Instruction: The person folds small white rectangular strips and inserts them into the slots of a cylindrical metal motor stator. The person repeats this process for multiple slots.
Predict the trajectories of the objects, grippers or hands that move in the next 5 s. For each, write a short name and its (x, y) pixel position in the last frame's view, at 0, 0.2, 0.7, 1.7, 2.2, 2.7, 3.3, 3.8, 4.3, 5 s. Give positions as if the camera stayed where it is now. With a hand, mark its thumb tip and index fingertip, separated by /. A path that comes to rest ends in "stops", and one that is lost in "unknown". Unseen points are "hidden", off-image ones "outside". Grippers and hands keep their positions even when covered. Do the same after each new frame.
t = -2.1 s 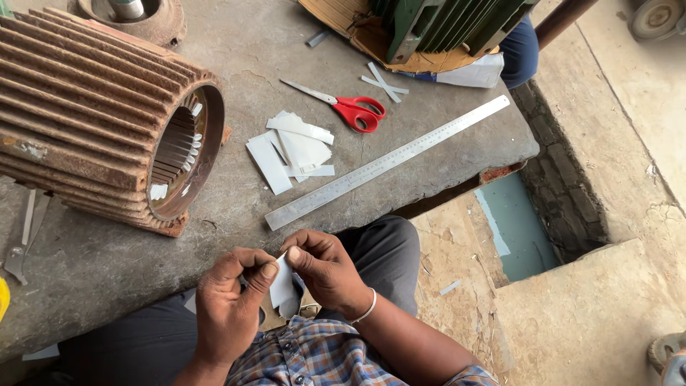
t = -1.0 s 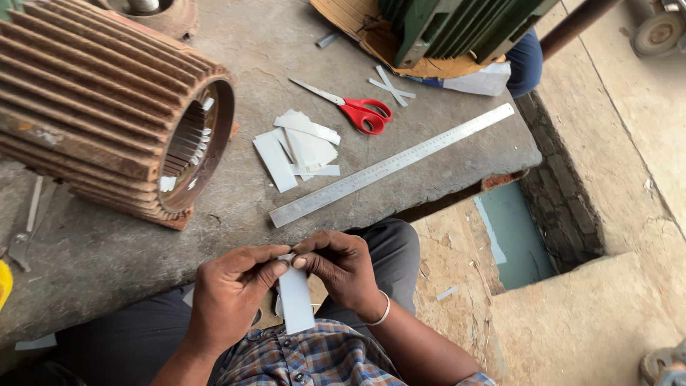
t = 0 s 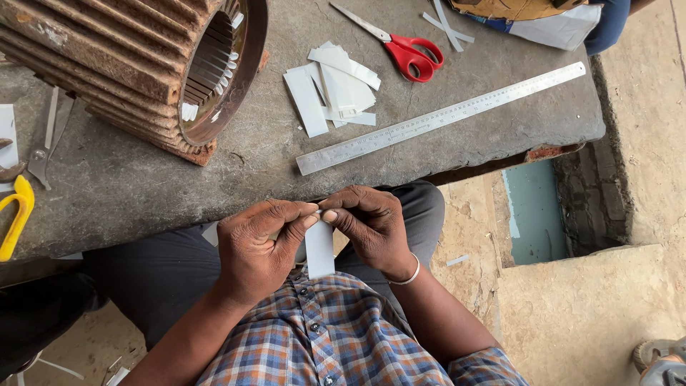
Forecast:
white rectangular insulation strip: (319, 246) (316, 245) (304, 237) (306, 234) (255, 167) (273, 173) (284, 175) (283, 171) (283, 191) (278, 181)
long steel ruler: (443, 118) (443, 118) (443, 118) (443, 118) (444, 116) (459, 109) (440, 118) (438, 122) (456, 118) (441, 123)
left hand: (313, 216)/(311, 207) (314, 215)/(310, 208) (307, 220)/(308, 216) (303, 217)/(311, 213) (272, 177)/(276, 172) (318, 216)/(309, 178) (304, 203)/(317, 179) (299, 202)/(299, 169) (280, 205)/(297, 191) (306, 216)/(314, 181)
right hand: (325, 215)/(322, 209) (324, 213)/(324, 210) (322, 213)/(320, 212) (329, 205)/(320, 205) (321, 175)/(314, 133) (340, 149)/(333, 139) (317, 156)/(306, 141) (327, 174)/(316, 156) (332, 164)/(324, 152) (321, 177)/(305, 159)

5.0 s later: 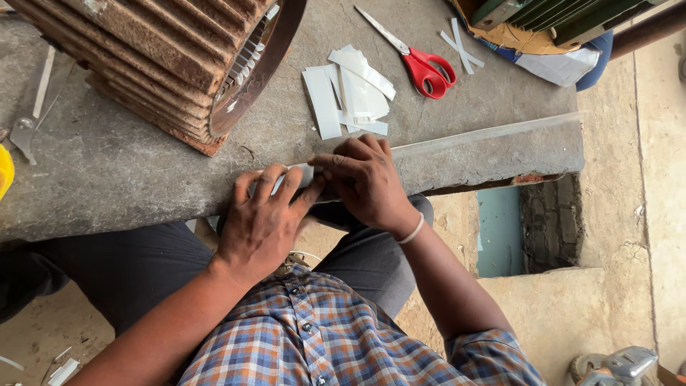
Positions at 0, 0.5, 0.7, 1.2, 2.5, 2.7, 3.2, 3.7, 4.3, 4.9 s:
white rectangular insulation strip: (282, 179) (284, 179) (281, 176) (265, 201) (241, 119) (236, 129) (233, 117) (231, 127) (212, 112) (220, 112)
left hand: (306, 217)/(318, 183) (300, 212)/(315, 185) (294, 209)/(305, 183) (277, 207)/(284, 197) outside outside outside outside outside outside
right hand: (327, 180)/(314, 160) (320, 162)/(309, 143) (319, 167)/(309, 153) (325, 187)/(314, 159) (238, 116)/(238, 111) (226, 112)/(229, 118) (219, 117)/(217, 91) (215, 109)/(222, 114) (212, 118)/(221, 112) (229, 125)/(232, 129)

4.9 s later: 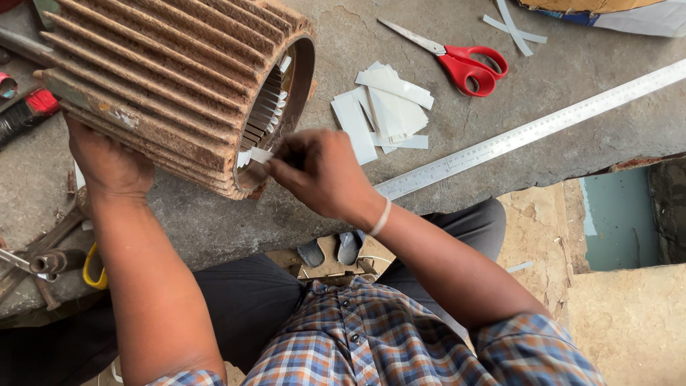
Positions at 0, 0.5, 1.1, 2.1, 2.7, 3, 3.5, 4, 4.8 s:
white rectangular insulation strip: (354, 128) (354, 128) (354, 128) (354, 128) (354, 128) (342, 121) (319, 214) (318, 245) (351, 275)
left hand: (56, 77)/(102, 43) (61, 76)/(101, 41) (66, 80)/(91, 48) (70, 86)/(107, 63) (20, 119)/(76, 78) (69, 199)/(63, 160) (330, 228)/(320, 195) (312, 220)/(311, 202) (339, 244)/(337, 231)
right hand: (270, 166)/(275, 167) (259, 159)/(262, 159) (269, 163)/(277, 148) (258, 161)/(276, 149) (344, 139)/(367, 93) (347, 128)/(362, 93) (354, 216)/(337, 191) (332, 261)/(332, 224) (356, 240)/(350, 226)

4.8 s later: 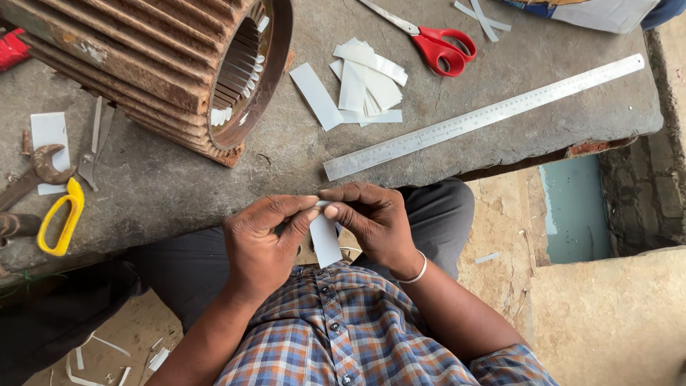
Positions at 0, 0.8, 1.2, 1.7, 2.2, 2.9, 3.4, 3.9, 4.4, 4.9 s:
white rectangular insulation strip: (325, 236) (328, 241) (320, 239) (331, 245) (328, 241) (316, 211) (329, 218) (346, 227) (370, 240) (355, 242)
left hand: (314, 213)/(312, 201) (321, 217)/(317, 208) (316, 219)/(318, 215) (302, 218)/(309, 209) (294, 214)/(298, 208) (294, 186)/(290, 177) unknown
right hand: (331, 211)/(325, 199) (331, 207)/(332, 207) (335, 211)/(328, 213) (331, 215)/(323, 217) (326, 218)/(320, 222) (323, 216)/(323, 205) (315, 210)/(314, 192) (328, 213)/(327, 199) (357, 204)/(359, 202) (361, 213)/(355, 211)

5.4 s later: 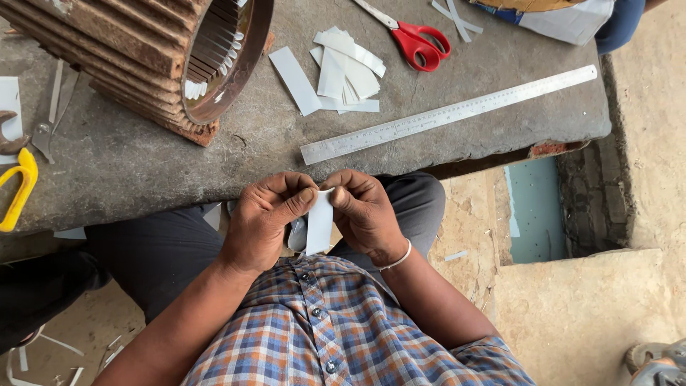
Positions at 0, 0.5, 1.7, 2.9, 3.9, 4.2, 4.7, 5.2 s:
white rectangular insulation strip: (319, 222) (311, 224) (305, 143) (293, 150) (287, 154) stops
long steel ruler: (450, 115) (450, 115) (479, 120) (463, 118) (479, 119) (463, 121) (462, 117) (455, 107)
left hand: (309, 196)/(317, 193) (303, 205)/(311, 202) (328, 174)/(336, 140) (314, 169)/(314, 146) (324, 195)/(316, 158) (322, 194)/(322, 157) (310, 185)/(320, 162) (304, 185)/(310, 164)
right hand: (339, 194)/(329, 191) (324, 192)/(318, 192) (342, 130)/(335, 117) (344, 154)/(330, 139) (343, 136)/(333, 123) (332, 148)/(320, 133) (324, 139)/(313, 124) (334, 166)/(318, 150)

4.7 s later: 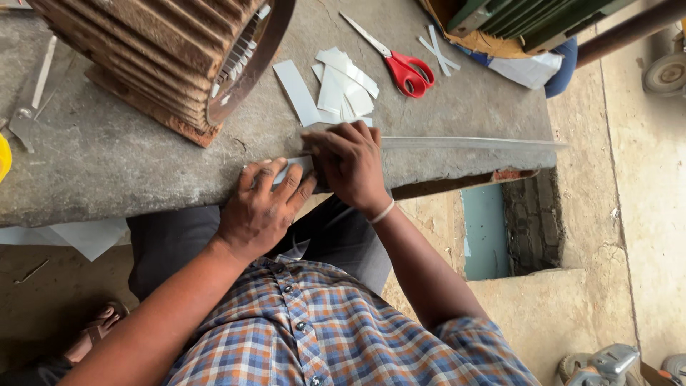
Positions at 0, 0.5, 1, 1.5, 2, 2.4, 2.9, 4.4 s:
white rectangular insulation strip: (281, 169) (279, 167) (266, 185) (308, 205) (278, 184) (253, 100) (245, 94) (210, 94)
left hand: (298, 194)/(310, 173) (291, 194)/(299, 174) (289, 204)/(296, 189) (312, 204)/(305, 189) (257, 192)/(253, 168) (177, 149)/(165, 130) (152, 140)/(148, 129) (153, 141)/(153, 131)
right hand: (316, 151)/(306, 136) (322, 178)/(309, 162) (314, 181)/(307, 159) (321, 210)/(310, 195) (263, 205)/(266, 174) (237, 103)/(250, 90) (229, 88)/(238, 93) (225, 97)/(232, 92)

